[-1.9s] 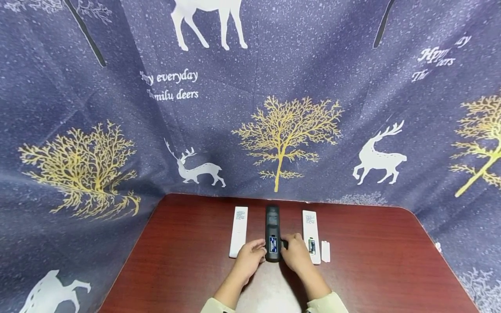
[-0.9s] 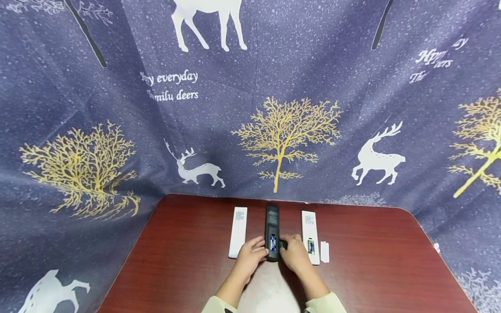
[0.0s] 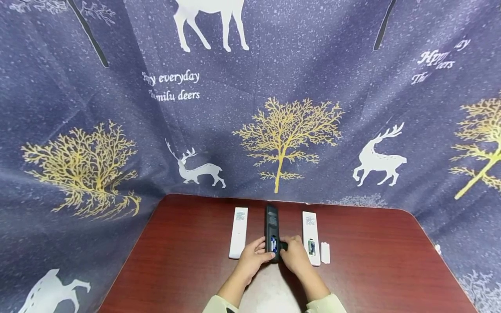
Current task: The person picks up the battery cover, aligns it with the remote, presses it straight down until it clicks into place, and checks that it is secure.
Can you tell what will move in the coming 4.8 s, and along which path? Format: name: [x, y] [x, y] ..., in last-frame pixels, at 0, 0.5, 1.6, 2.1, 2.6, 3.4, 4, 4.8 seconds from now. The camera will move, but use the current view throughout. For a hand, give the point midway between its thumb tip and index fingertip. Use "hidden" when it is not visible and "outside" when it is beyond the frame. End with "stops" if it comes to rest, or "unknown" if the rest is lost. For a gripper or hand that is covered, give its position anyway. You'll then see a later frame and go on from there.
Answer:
black battery cover: [283, 246] [284, 246] [285, 245] [285, 243] [286, 240] [289, 233] [286, 232] [275, 237]
right hand: [281, 246] [281, 246] [280, 244] [280, 241] [281, 239] [286, 230] [285, 224] [276, 230]

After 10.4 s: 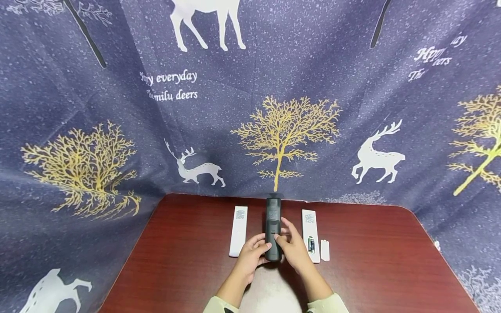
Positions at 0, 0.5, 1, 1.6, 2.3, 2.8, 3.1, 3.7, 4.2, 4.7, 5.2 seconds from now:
right hand: [277, 228] [277, 228] [277, 228] [277, 231] [277, 233] [276, 235] stops

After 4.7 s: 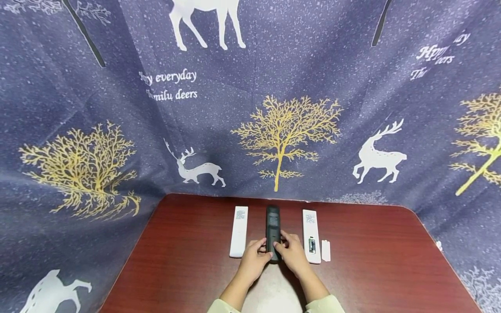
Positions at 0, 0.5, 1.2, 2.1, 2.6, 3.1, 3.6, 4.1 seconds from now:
left hand: [268, 248] [268, 248] [267, 249] [267, 247] [269, 245] [274, 245] [277, 245] [282, 245]
right hand: [277, 238] [276, 239] [276, 239] [278, 237] [280, 237] [284, 236] [291, 235] [302, 235]

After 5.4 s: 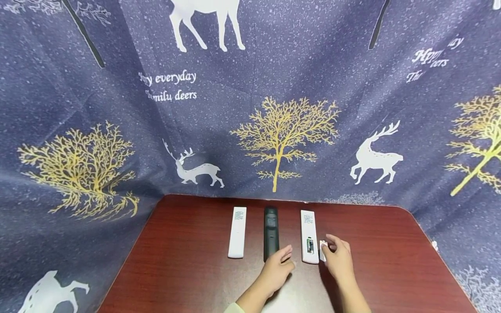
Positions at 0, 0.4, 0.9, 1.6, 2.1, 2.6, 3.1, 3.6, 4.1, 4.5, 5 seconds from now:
left hand: [293, 256] [296, 256] [299, 258] [303, 258] [303, 258] [303, 256] [303, 256] [306, 255] stops
right hand: [326, 242] [327, 244] [325, 245] [324, 245] [322, 246] [321, 247] [321, 247] [320, 249] stops

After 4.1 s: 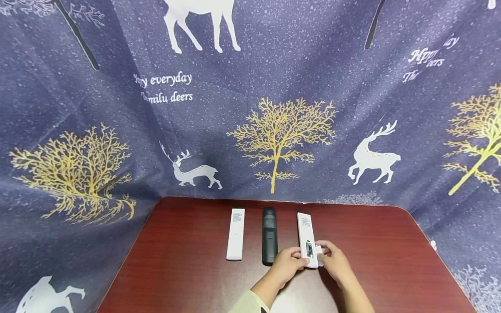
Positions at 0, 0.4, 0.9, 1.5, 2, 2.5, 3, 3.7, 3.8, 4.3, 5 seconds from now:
white remote with open battery compartment: [307, 240] [307, 241] [306, 241] [306, 239] [305, 237] [303, 235] [299, 233] [290, 230] [288, 229] [284, 227] [281, 226]
white battery cover: [319, 252] [319, 253] [318, 254] [318, 254] [317, 253] [315, 251] [310, 249] [302, 245] [300, 245] [295, 243] [295, 239]
left hand: [308, 258] [307, 260] [306, 260] [305, 259] [304, 257] [300, 254] [295, 252] [286, 248] [284, 247] [280, 246] [277, 243]
right hand: [317, 251] [317, 252] [316, 252] [316, 251] [315, 249] [312, 246] [307, 244] [299, 241] [296, 240] [292, 239] [294, 233]

